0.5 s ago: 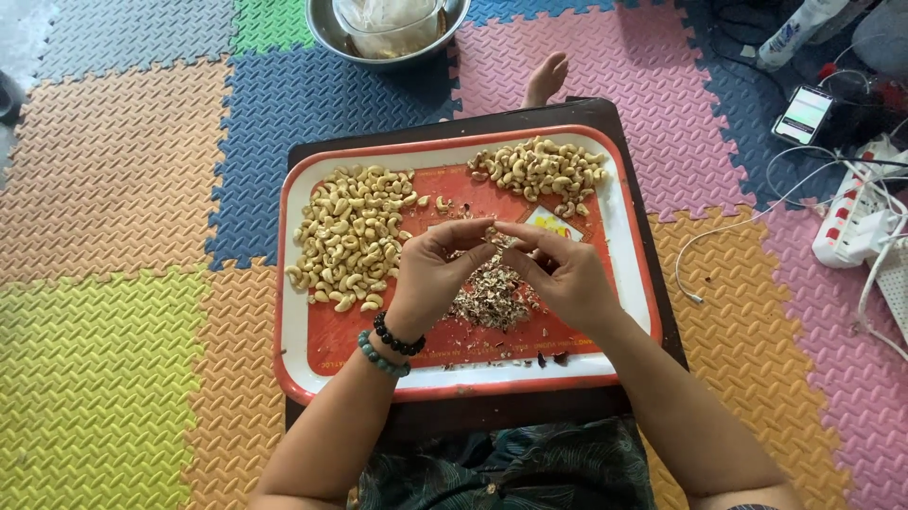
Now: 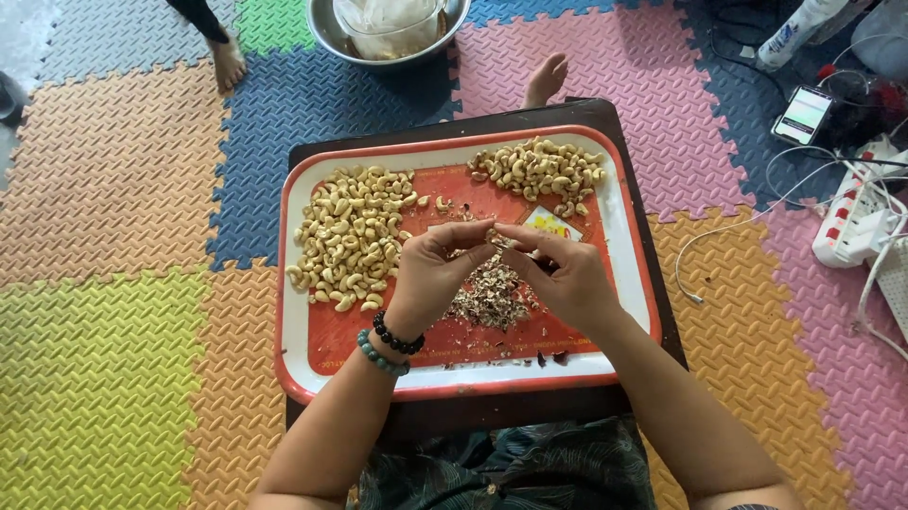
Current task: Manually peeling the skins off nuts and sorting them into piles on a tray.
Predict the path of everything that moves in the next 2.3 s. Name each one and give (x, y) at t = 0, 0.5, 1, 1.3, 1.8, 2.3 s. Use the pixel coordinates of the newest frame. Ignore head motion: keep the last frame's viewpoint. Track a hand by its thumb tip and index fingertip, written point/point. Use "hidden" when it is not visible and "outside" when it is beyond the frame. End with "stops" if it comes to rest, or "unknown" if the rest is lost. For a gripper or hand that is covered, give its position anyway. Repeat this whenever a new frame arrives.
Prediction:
small peeling knife: (541, 259) (541, 260) (569, 282) hidden hidden hidden
right hand: (503, 255)/(500, 225) (504, 252)/(501, 230) (556, 237)/(539, 190) (600, 446)/(511, 351) (614, 440)/(525, 408) (554, 258)/(540, 207)

